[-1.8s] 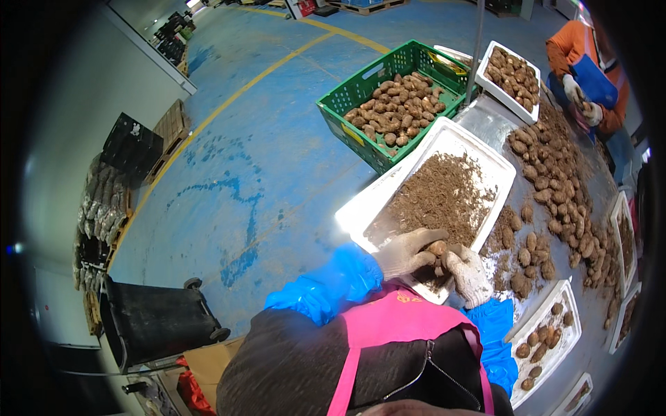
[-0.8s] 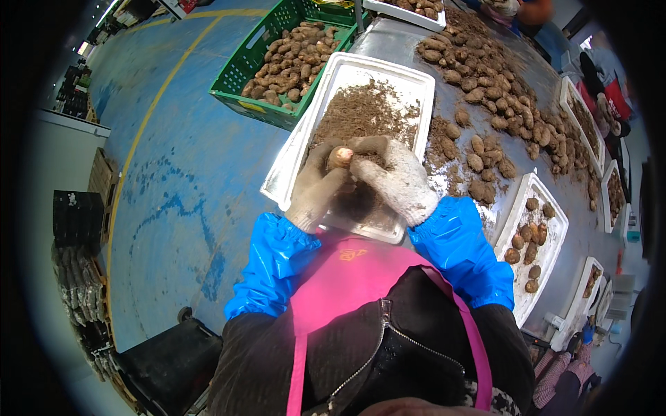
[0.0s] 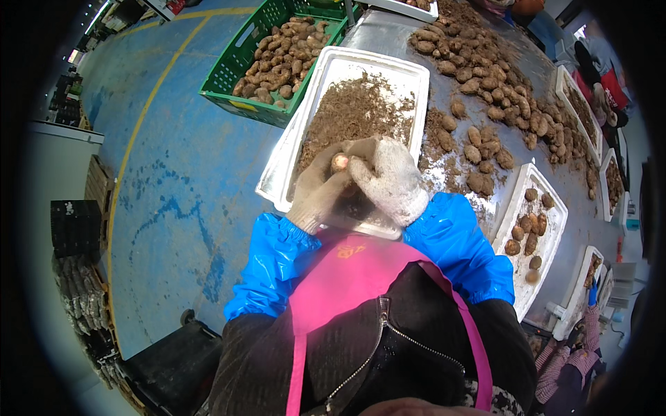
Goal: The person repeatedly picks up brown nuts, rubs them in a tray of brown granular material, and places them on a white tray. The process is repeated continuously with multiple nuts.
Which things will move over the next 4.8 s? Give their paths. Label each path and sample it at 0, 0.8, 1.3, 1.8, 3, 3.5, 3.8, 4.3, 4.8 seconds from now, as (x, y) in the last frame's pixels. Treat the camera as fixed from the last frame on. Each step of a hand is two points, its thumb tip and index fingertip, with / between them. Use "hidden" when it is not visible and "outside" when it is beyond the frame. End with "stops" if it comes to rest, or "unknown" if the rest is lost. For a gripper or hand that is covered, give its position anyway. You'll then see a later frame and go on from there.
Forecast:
brown taro with a pale cut end: (340, 163) (348, 179) (347, 175) (342, 171) (342, 168) (343, 168) (346, 170) (349, 173) (350, 175)
left hand: (344, 171)/(341, 144) (351, 181)/(353, 162) (350, 185)/(336, 142) (338, 169)/(341, 142) (323, 162)/(339, 148) (321, 156)/(337, 149) (326, 158)/(344, 151) (327, 163)/(355, 163) (326, 164)/(352, 167)
right hand: (351, 160)/(353, 151) (363, 152)/(362, 144) (362, 162)/(360, 151) (358, 170)/(355, 149) (378, 146)/(381, 146) (372, 150)/(374, 144) (360, 157)/(358, 146) (371, 149)/(371, 146) (370, 149)/(370, 147)

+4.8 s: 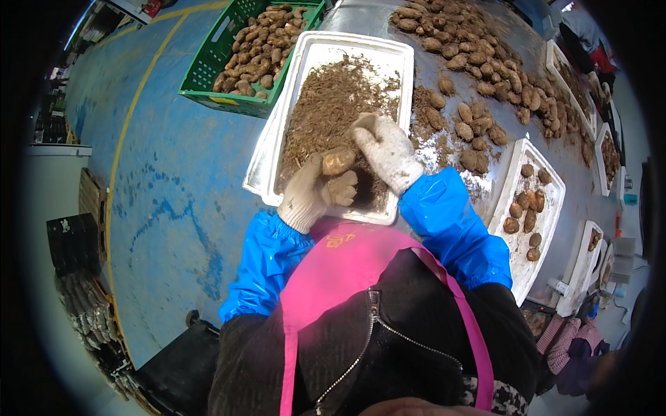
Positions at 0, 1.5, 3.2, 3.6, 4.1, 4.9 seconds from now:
oval brown taro: (465, 112) (480, 119) (352, 154) (352, 163) (356, 159) (345, 164)
left hand: (311, 152)/(339, 153) (313, 165)/(316, 159) (355, 162)/(348, 140) (360, 172)/(352, 159) (362, 174)/(352, 148) (351, 178)/(342, 157)
right hand: (356, 133)/(356, 131) (480, 132)/(481, 123) (368, 146)/(356, 122) (358, 160)/(343, 147) (368, 131)/(348, 132) (373, 129)/(353, 136)

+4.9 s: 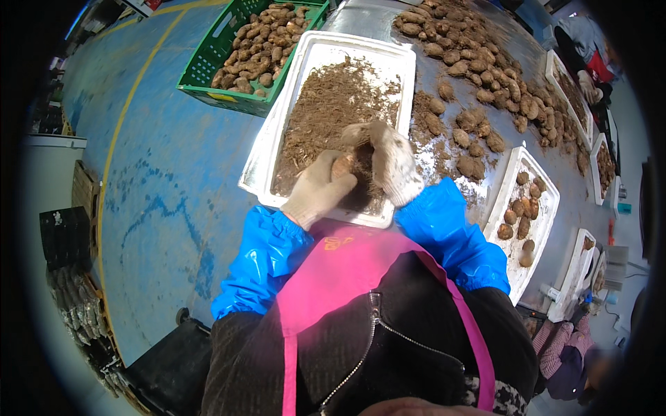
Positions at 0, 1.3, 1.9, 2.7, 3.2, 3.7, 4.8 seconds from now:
oval brown taro: (344, 165) (345, 161) (341, 156) (335, 148) (325, 144) (341, 161) hidden
left hand: (349, 181)/(340, 158) (349, 176)/(332, 125) (342, 175)/(318, 122) (340, 164)/(328, 123) (307, 132)/(335, 137) (314, 136)/(347, 147) (307, 150)/(321, 154)
right hand: (373, 132)/(352, 138) (355, 135)/(356, 139) (334, 150)/(332, 143) (358, 135)/(356, 136) (360, 152)/(358, 138) (358, 139)/(345, 131) (507, 166)/(515, 161)

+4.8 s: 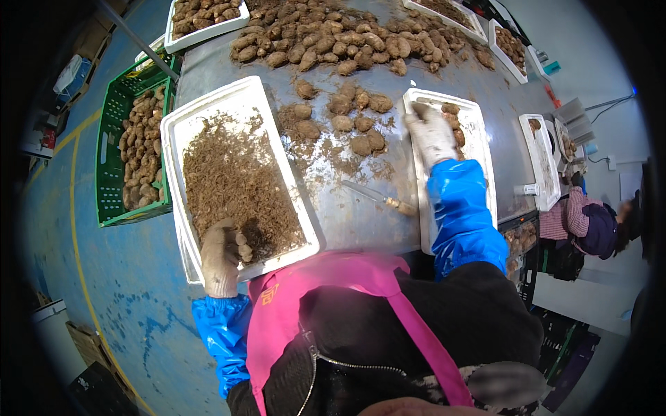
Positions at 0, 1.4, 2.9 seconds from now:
small brown taro: (361, 100) (253, 218) (250, 225)
left hand: (213, 229)/(230, 221) (246, 226)/(246, 201) (248, 232)/(255, 219)
right hand: (404, 117)/(411, 106) (264, 230)/(245, 197) (235, 201)/(240, 203)

